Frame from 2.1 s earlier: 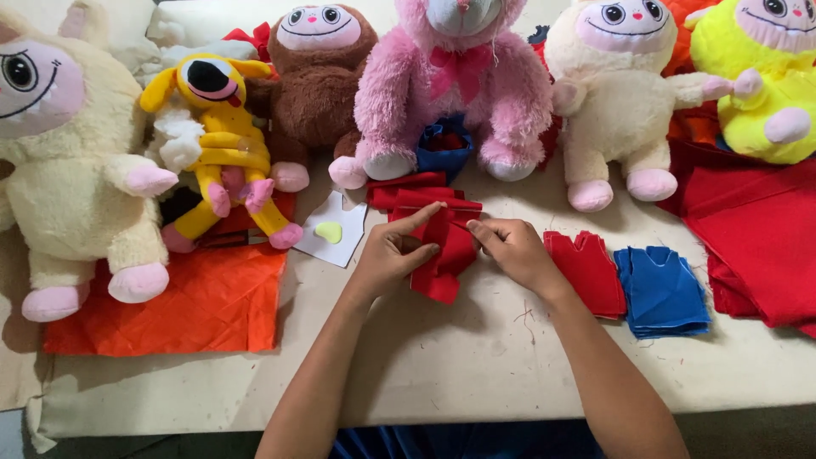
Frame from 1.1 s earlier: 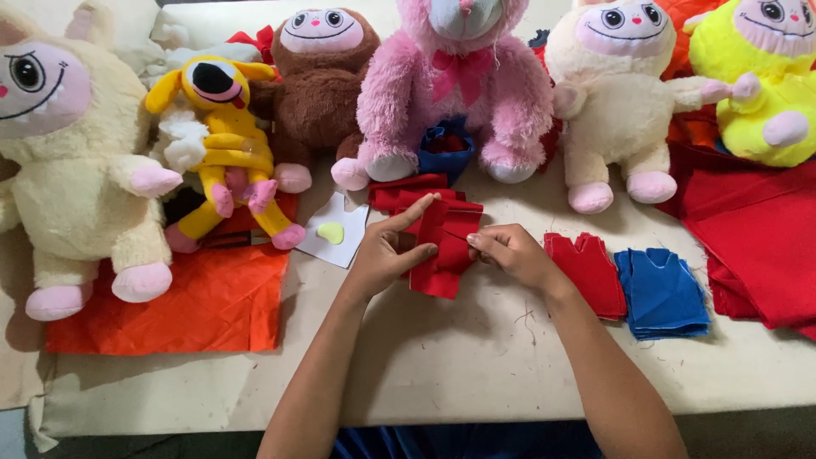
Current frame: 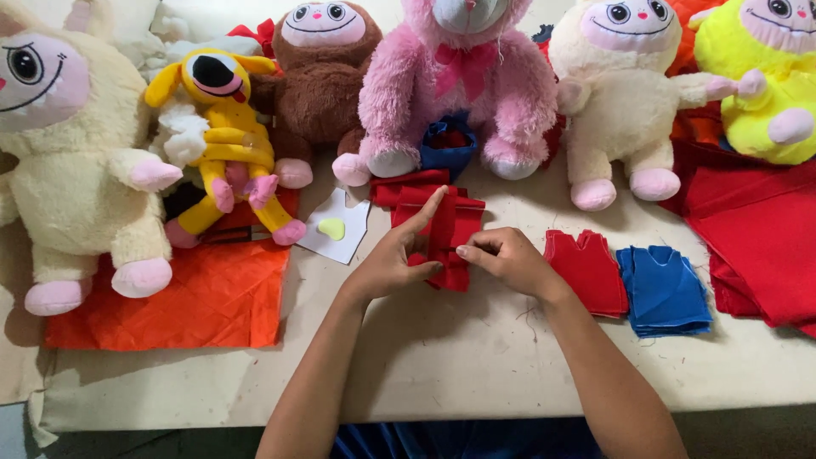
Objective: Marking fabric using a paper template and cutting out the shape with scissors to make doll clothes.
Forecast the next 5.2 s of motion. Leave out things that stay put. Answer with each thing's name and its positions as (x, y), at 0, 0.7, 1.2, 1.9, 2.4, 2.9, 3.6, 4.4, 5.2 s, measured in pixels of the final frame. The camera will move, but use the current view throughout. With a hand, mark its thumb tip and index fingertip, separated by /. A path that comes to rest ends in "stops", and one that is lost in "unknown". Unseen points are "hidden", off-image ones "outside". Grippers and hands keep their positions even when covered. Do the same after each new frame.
red fabric strip: (442, 237) (438, 236) (438, 236) (428, 237) (460, 233) (427, 223) (423, 229) (438, 237) (439, 234)
black thread snips: hidden hidden hidden (471, 243) (512, 210) (500, 222) (473, 215) hidden hidden
left hand: (443, 270)/(442, 186) (442, 271)/(436, 176) (445, 279)/(433, 178) (411, 235)/(409, 177) (455, 235)/(436, 217) (433, 223)/(403, 182) (424, 218)/(420, 198) (440, 253)/(446, 201) (439, 261)/(449, 202)
right hand: (460, 250)/(474, 269) (462, 259)/(476, 278) (463, 251)/(483, 270) (456, 268)/(463, 267) (482, 218)/(501, 227) (475, 220)/(470, 221) (476, 215)/(459, 226) (472, 240)/(484, 263) (461, 249)/(468, 268)

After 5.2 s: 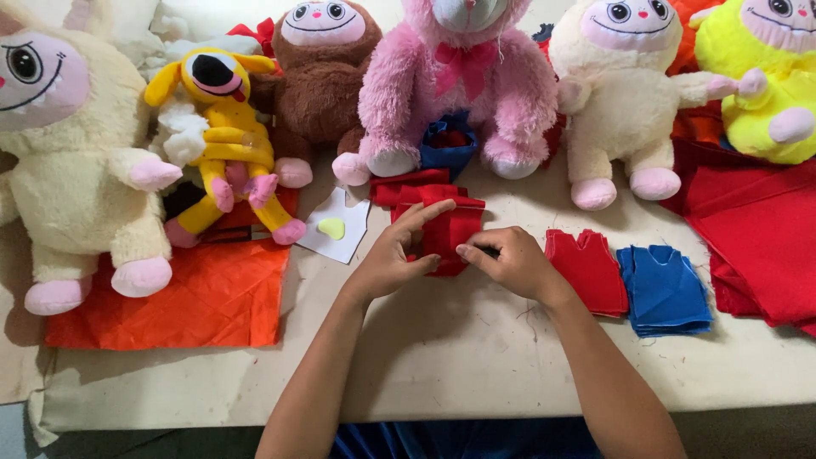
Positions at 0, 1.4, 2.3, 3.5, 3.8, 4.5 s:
left hand: (438, 260)/(448, 201) (436, 265)/(452, 201) (440, 273)/(459, 206) (433, 234)/(452, 209) (437, 253)/(453, 204) (436, 239)/(450, 202)
right hand: (461, 248)/(467, 267) (457, 247)/(469, 269) (466, 239)/(495, 269) (474, 235)/(487, 262) (470, 234)/(482, 262) (468, 238)/(486, 265)

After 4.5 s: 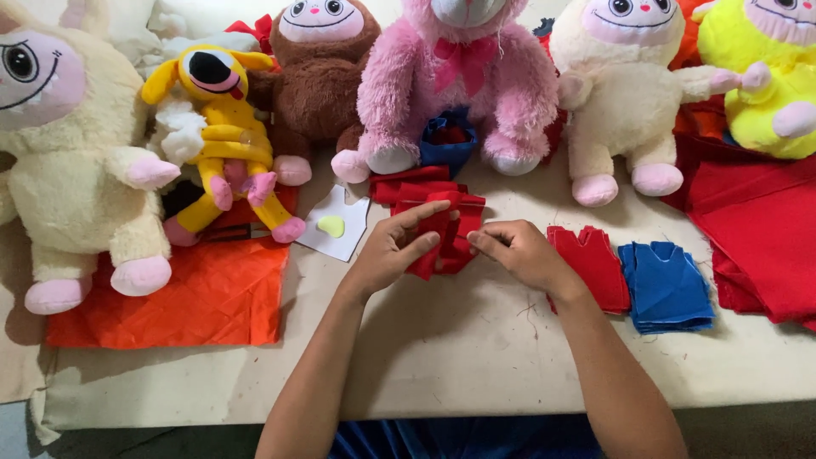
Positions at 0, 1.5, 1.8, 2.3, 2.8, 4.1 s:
red fabric strip: (432, 240) (439, 259) (438, 256) (445, 257) (461, 225) (437, 236)
black thread snips: hidden hidden hidden (493, 225) (497, 207) (485, 228)
left hand: (436, 237)/(449, 199) (445, 266)/(456, 218) (443, 264)/(452, 214) (452, 269)/(459, 205) (465, 251)/(458, 200) (432, 218)/(443, 206)
right hand: (467, 235)/(486, 263) (461, 242)/(483, 270) (463, 237)/(472, 262) (464, 247)/(463, 229) (467, 209)/(483, 218) (455, 241)/(452, 215)

